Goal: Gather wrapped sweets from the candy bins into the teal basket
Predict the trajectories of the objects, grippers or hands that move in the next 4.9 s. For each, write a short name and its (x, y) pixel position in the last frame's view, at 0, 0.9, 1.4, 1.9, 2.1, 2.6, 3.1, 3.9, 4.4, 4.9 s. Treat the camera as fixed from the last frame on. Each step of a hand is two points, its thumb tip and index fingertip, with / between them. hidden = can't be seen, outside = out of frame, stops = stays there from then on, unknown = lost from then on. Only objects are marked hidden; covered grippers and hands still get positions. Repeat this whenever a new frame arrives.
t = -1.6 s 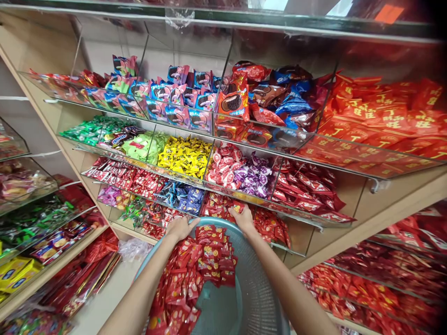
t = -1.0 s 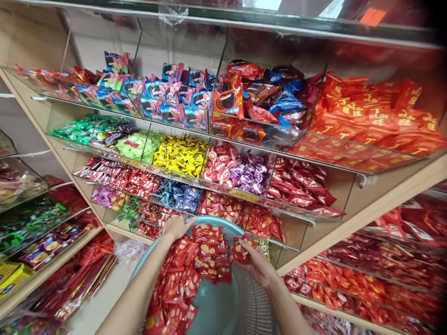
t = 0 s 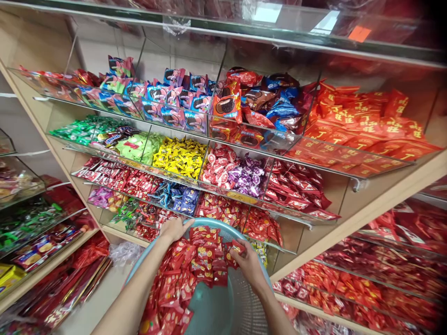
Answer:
red sweet packet with yellow print: (233, 251) (200, 234) (189, 229) (190, 233) hidden hidden hidden hidden hidden hidden
red sweet packet with yellow print: hidden hidden hidden hidden hidden hidden hidden (227, 215) (231, 221) (223, 235)
left hand: (194, 220)/(183, 225) (190, 217)/(183, 223) (184, 210)/(182, 216) (185, 210)/(180, 215) (185, 211)/(180, 217) (185, 211)/(181, 219) (188, 215)/(181, 223) stops
right hand: (232, 249)/(236, 240) (203, 226)/(204, 220) (183, 235)/(187, 225) (188, 228)/(190, 222) (197, 220)/(199, 217) (190, 229)/(194, 219) (223, 211)/(221, 210) (230, 216)/(227, 214) (233, 216)/(232, 212) (233, 234)/(233, 230)

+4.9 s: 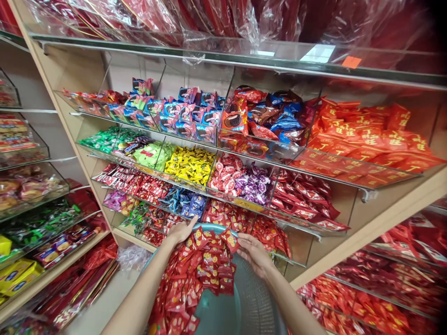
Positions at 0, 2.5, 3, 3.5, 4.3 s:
red sweet packet with yellow print: (230, 241) (239, 275) (239, 277) (239, 279) hidden
red sweet packet with yellow print: hidden (230, 221) (239, 245) (237, 253) (235, 265)
right hand: (240, 241)/(240, 236) (228, 215)/(230, 218) (245, 237)/(247, 241) unknown

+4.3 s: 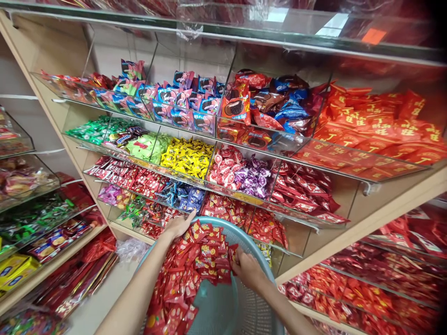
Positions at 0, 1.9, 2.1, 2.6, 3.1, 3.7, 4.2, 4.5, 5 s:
red sweet packet with yellow print: (233, 258) (234, 261) (232, 262) (232, 264) (233, 267) (233, 256) (233, 254) stops
right hand: (236, 260)/(236, 259) (243, 256)/(240, 245) (237, 262)/(237, 250) (234, 261)/(234, 252) (238, 262)/(237, 253) (242, 245)/(234, 238) (238, 226)/(233, 222) (237, 221)/(235, 222) (238, 214)/(237, 216)

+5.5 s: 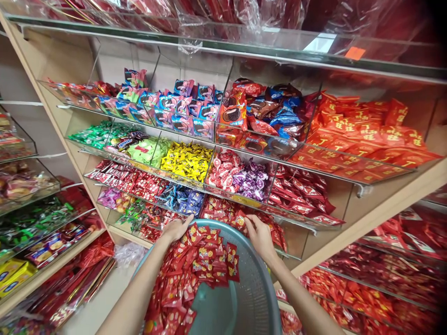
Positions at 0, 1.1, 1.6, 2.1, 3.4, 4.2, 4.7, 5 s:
red sweet packet with yellow print: (248, 226) (229, 245) (227, 248) (228, 247) hidden hidden hidden hidden
red sweet packet with yellow print: hidden hidden hidden hidden (234, 222) (227, 246) stops
right hand: (246, 221)/(242, 221) (231, 240)/(231, 236) (235, 219)/(231, 215) (236, 221)/(232, 219) (236, 221)/(235, 222) (232, 238)/(232, 242) (235, 223)/(235, 227) (229, 219)/(233, 218)

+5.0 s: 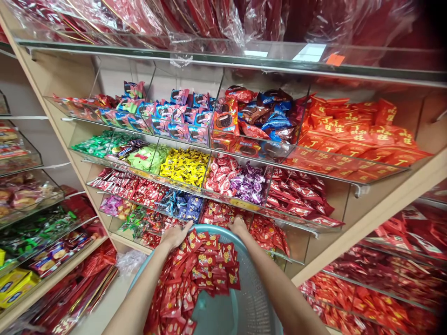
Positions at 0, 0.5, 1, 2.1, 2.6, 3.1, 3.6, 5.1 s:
teal plastic basket: (204, 294) (203, 293) (204, 295) (202, 296) (202, 296) (200, 295) (197, 300) outside
red sweet packet with yellow print: hidden hidden (232, 224) (223, 250) (222, 248) (223, 249) (222, 253) hidden
left hand: (191, 224)/(183, 233) (191, 224)/(183, 233) (190, 225)/(183, 233) (191, 224)/(183, 233) (191, 225)/(183, 233) (190, 224)/(183, 233) (190, 227)/(181, 235) (166, 260)/(151, 272)
right hand: (229, 224)/(233, 222) (227, 223)/(232, 223) (232, 229)/(235, 225) (222, 255)/(225, 248) (226, 256)/(224, 248) (242, 243)/(243, 242) (242, 253)/(245, 249) (233, 263)/(231, 257)

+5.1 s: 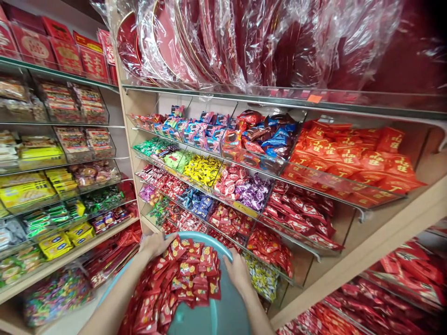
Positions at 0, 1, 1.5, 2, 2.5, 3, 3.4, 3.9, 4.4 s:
teal plastic basket: (182, 300) (142, 241) (142, 236) (147, 234) (141, 229) (150, 232) (154, 236) (158, 236) (162, 233)
left hand: (176, 234)/(165, 242) (156, 201)/(150, 207) (160, 198)/(156, 203) (163, 199)/(160, 204) (161, 196)/(159, 201) (160, 195)/(156, 202) (156, 198)/(153, 205) (155, 199)/(151, 206) (159, 198)/(155, 205)
right hand: (227, 255)/(227, 252) (185, 228)/(190, 228) (181, 229)/(190, 227) (184, 247)/(195, 239) (158, 265)/(174, 261) (180, 248)/(194, 240) (187, 240)/(199, 231) (191, 237)/(201, 229) (193, 236)/(203, 227)

